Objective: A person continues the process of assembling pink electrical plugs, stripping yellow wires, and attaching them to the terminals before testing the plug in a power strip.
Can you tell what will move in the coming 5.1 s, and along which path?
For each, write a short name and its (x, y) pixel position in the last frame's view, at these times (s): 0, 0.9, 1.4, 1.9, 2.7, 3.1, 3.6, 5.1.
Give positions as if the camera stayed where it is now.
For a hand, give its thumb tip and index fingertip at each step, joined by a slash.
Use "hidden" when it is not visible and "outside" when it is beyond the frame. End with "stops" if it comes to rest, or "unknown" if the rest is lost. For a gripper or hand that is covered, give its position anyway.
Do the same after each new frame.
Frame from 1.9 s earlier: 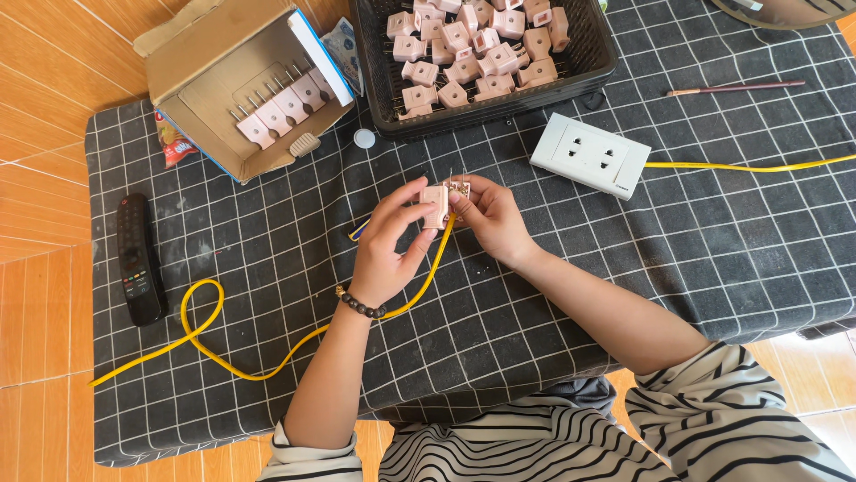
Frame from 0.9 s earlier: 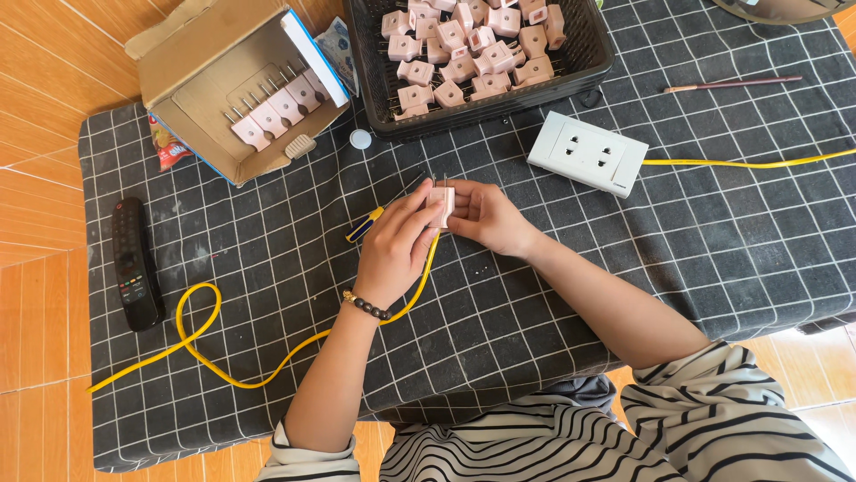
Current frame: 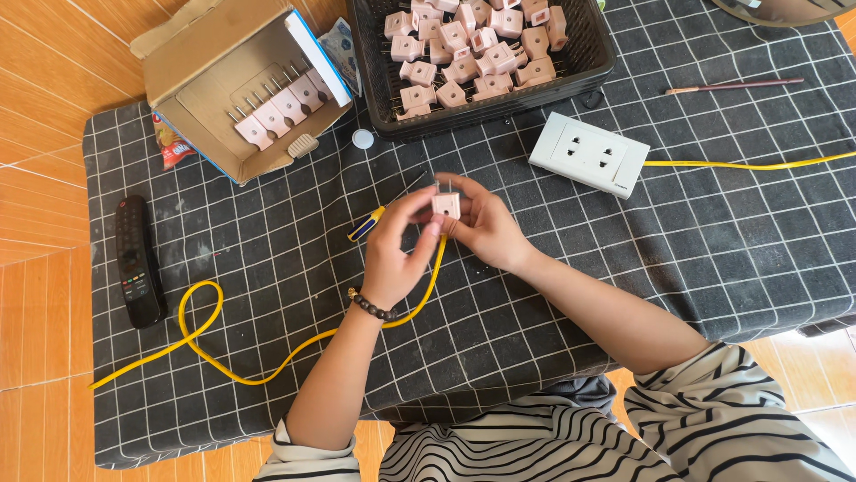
pink electrical plug: (445, 206) (429, 241) (424, 245) (431, 244) (421, 237) (432, 236) stops
yellow cable: (314, 339) (302, 359) stops
left hand: (435, 224)/(432, 194) (428, 222)/(420, 258) (421, 223)/(415, 256) (426, 225)/(417, 256) (412, 217)/(418, 248) (426, 218)/(430, 247) (425, 216)/(429, 246) (423, 208)/(427, 245)
right hand: (431, 220)/(433, 177) (418, 265)/(412, 227) (419, 264)/(418, 292) (415, 258)/(422, 281) (457, 188)/(455, 183) (470, 194)/(466, 187) (452, 197)/(447, 188) (425, 238)/(436, 216)

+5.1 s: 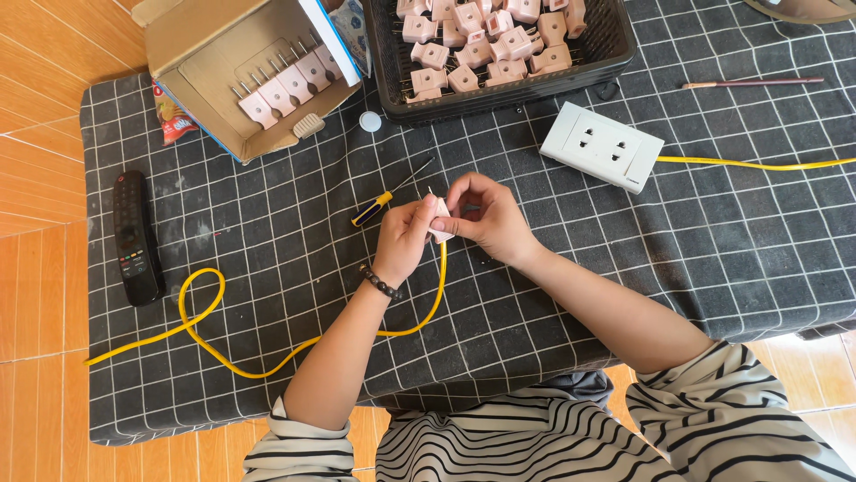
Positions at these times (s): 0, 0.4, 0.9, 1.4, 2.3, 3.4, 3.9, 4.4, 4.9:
right hand: (433, 226)/(444, 204) (432, 224)/(435, 204) (433, 227)/(436, 206) (434, 228)/(432, 203) (441, 207)/(433, 191) (478, 162)/(488, 133) (481, 168)/(480, 160) (474, 164)/(477, 163) (439, 211)/(433, 217)

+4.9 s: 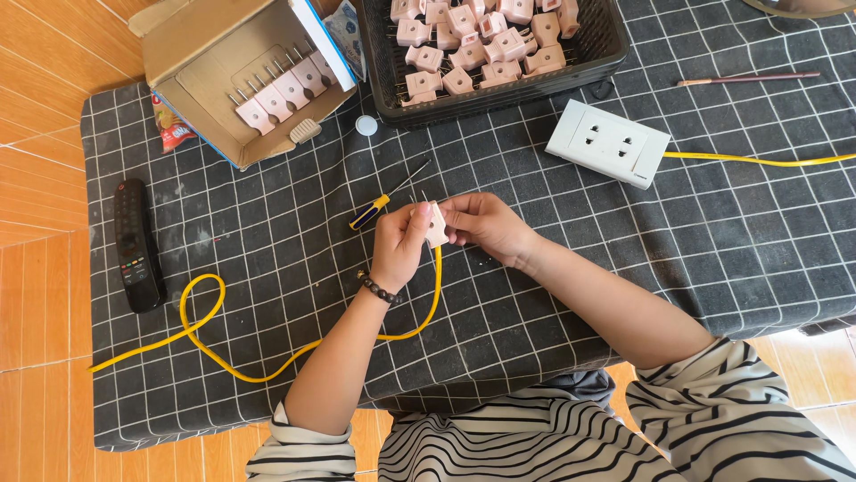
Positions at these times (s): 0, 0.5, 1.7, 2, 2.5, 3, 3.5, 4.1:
pink electrical plug: (435, 224) (427, 219) (423, 218) (426, 219) (431, 222) (429, 217) (437, 199) (489, 134)
yellow cable: (306, 347) (305, 348) (304, 348) (304, 347) (304, 348) (302, 348) (303, 341) (306, 312)
yellow and blue screwdriver: (381, 202) (381, 202) (381, 202) (381, 202) (381, 202) (381, 202) (381, 202) (396, 186)
left hand: (425, 203)/(436, 230) (415, 199)/(428, 227) (408, 199)/(425, 224) (413, 201)/(429, 225) (419, 204)/(434, 218) (419, 197)/(428, 222) (412, 199)/(406, 216) (377, 191)/(383, 183)
right hand: (436, 214)/(430, 219) (435, 221)/(428, 226) (437, 220)/(428, 220) (436, 220)/(428, 222) (435, 216)/(427, 218) (435, 224)/(425, 215) (429, 210)/(428, 199) (484, 143)/(482, 139)

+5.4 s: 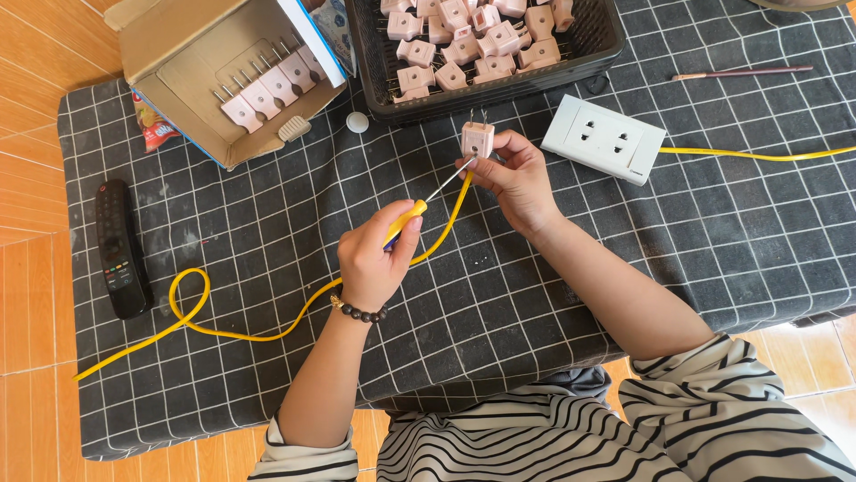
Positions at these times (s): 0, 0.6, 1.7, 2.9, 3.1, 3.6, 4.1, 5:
left hand: (415, 217)/(412, 205) (416, 215)/(412, 203) (407, 205)/(409, 188) (410, 205)/(401, 185) (398, 202)/(391, 186) (402, 205)/(395, 181) (409, 206)/(401, 186) (417, 217)/(407, 204)

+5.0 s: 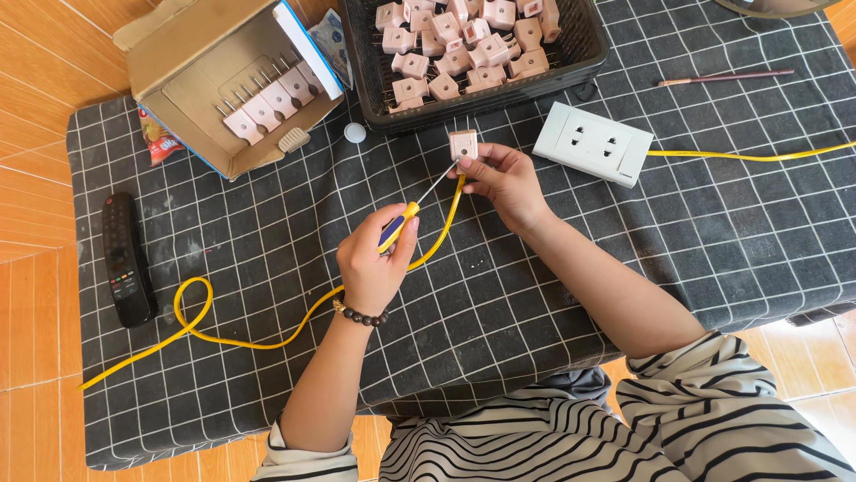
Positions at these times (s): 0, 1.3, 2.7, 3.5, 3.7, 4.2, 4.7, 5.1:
left hand: (415, 220)/(405, 207) (410, 211)/(405, 200) (410, 216)/(407, 209) (407, 208)/(407, 194) (404, 209)/(406, 196) (402, 207)/(406, 198) (405, 213)/(417, 212) (425, 221)/(416, 202)
right hand: (455, 159)/(457, 152) (460, 169)/(476, 153) (456, 165)/(462, 153) (465, 164)/(481, 151) (465, 165)/(480, 153) (465, 169)/(478, 158) (462, 173)/(473, 160) (464, 163)/(473, 148)

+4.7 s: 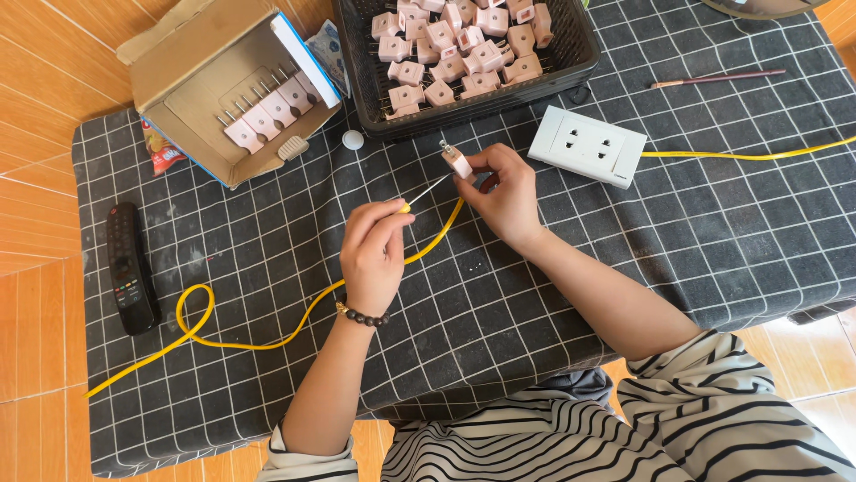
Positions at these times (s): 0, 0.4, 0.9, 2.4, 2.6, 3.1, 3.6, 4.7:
pink electrical plug: (457, 162) (464, 151) (463, 147) (454, 158) (455, 159) (451, 161) (461, 167) (444, 226)
yellow cable: (304, 320) (302, 322) (300, 325) (299, 326) (300, 325) (290, 342) (292, 340) (302, 365)
yellow and blue screwdriver: (405, 208) (417, 213) (407, 213) (398, 211) (411, 203) (373, 202) (371, 209) (371, 214)
left hand: (400, 217)/(411, 216) (420, 225)/(411, 206) (413, 223)/(405, 205) (398, 216)/(403, 199) (403, 218)/(411, 200) (371, 206)/(378, 191) (375, 211)/(374, 196) (453, 246)/(458, 232)
right hand: (456, 177)/(467, 164) (458, 167)/(467, 152) (455, 161)/(449, 156) (455, 176)/(460, 154) (456, 178)/(460, 157) (445, 184)/(453, 161) (465, 159)/(440, 154) (435, 198)/(433, 224)

